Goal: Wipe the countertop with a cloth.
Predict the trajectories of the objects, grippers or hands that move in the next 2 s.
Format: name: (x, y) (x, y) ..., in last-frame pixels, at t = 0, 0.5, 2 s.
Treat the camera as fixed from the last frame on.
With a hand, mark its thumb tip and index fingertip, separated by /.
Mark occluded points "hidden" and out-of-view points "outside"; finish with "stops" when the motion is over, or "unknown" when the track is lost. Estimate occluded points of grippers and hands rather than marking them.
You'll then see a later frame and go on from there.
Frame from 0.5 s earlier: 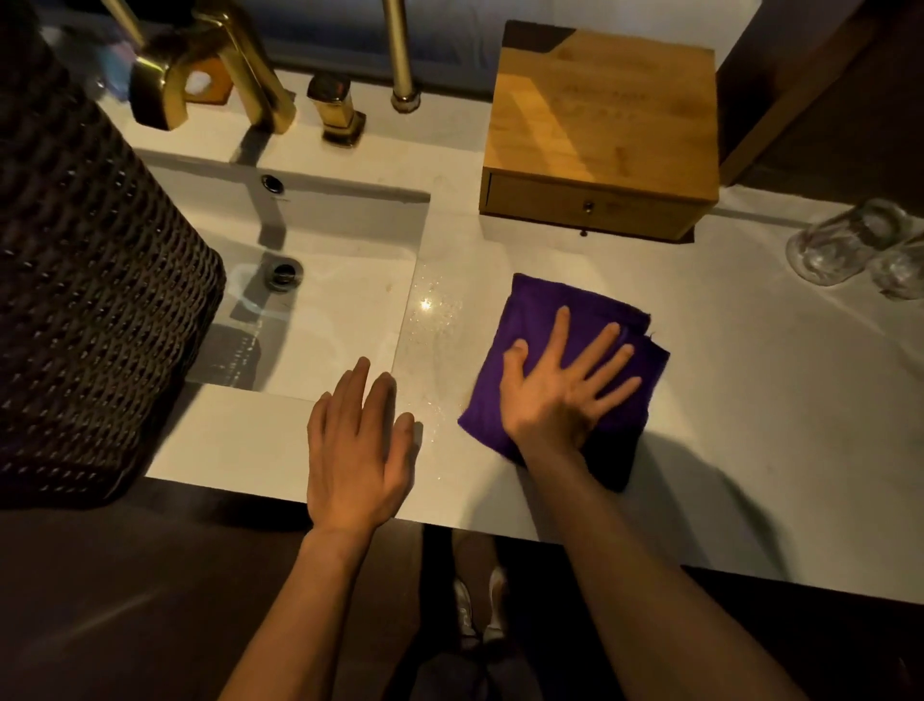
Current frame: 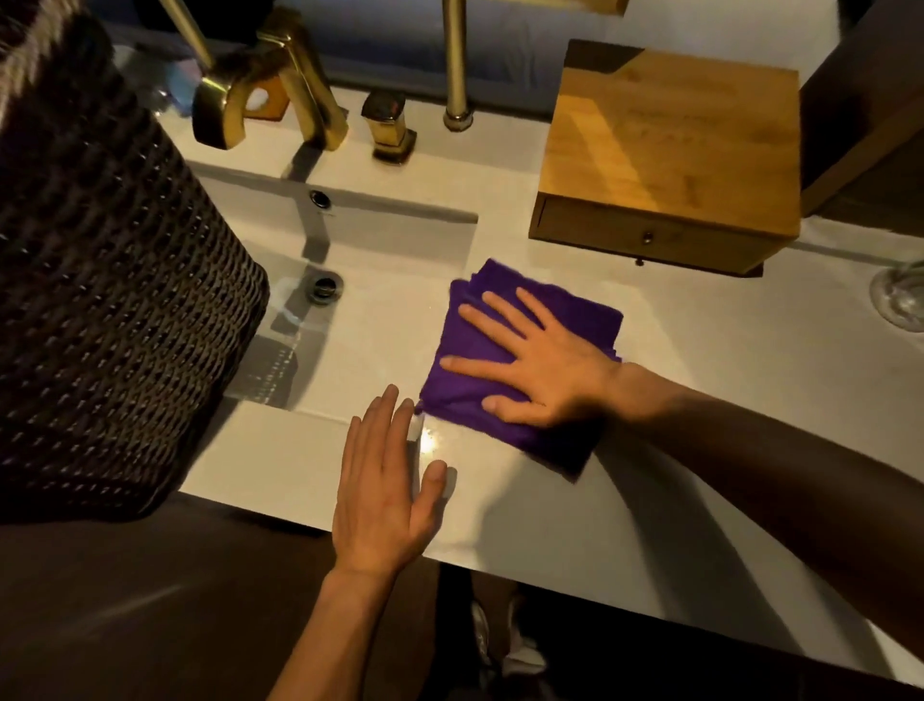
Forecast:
purple cloth: (523, 367) (822, 526) (915, 448)
left hand: (435, 451)/(407, 401) (444, 454)/(419, 413) (506, 537)/(475, 485)
right hand: (484, 400)/(448, 354) (760, 537)/(754, 468) (859, 424)/(900, 383)

